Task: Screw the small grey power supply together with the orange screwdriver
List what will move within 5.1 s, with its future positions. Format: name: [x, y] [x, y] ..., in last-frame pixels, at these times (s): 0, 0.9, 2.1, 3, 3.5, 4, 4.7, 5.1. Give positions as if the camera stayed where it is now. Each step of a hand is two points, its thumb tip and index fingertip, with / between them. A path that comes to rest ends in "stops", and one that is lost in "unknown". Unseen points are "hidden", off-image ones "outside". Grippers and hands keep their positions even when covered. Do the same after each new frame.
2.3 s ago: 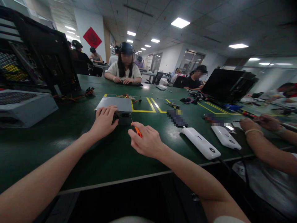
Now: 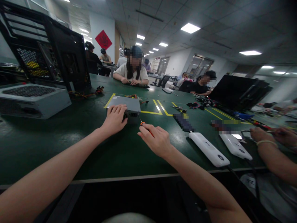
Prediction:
right hand: [141, 135]/[140, 130] [139, 138]/[137, 134] [138, 140]/[137, 135] [136, 144]/[138, 136] [135, 143]/[140, 134] [140, 133]/[141, 130] [141, 135]/[141, 130] [136, 136]/[142, 131]

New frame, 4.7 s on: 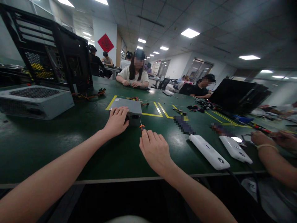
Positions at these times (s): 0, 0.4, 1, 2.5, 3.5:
right hand: [143, 137]/[142, 132] [138, 138]/[144, 133] [139, 139]/[143, 133] [144, 135]/[145, 130] [144, 132]/[145, 127]

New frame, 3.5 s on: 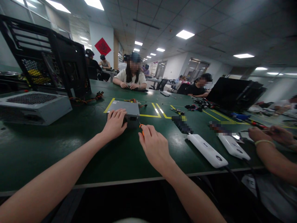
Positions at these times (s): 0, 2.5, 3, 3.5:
small grey power supply: [125, 111] [128, 110] [124, 113] [113, 112]
orange screwdriver: [141, 126] [172, 107] [141, 103] hidden
left hand: [125, 122]/[127, 114] [131, 112]/[129, 103] [124, 120]/[112, 113] [104, 114]/[107, 112]
right hand: [142, 133]/[142, 128] [168, 106]/[167, 108] [135, 103]/[135, 104] unknown

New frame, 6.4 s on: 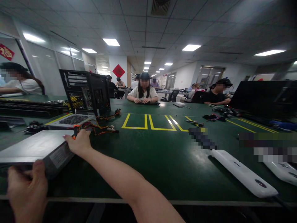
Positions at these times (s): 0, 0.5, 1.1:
small grey power supply: [39, 152] [57, 149] [57, 149]
orange screwdriver: [76, 130] [129, 133] [161, 128]
right hand: [61, 136]/[77, 133] [123, 137]/[126, 137] [157, 131]/[158, 133]

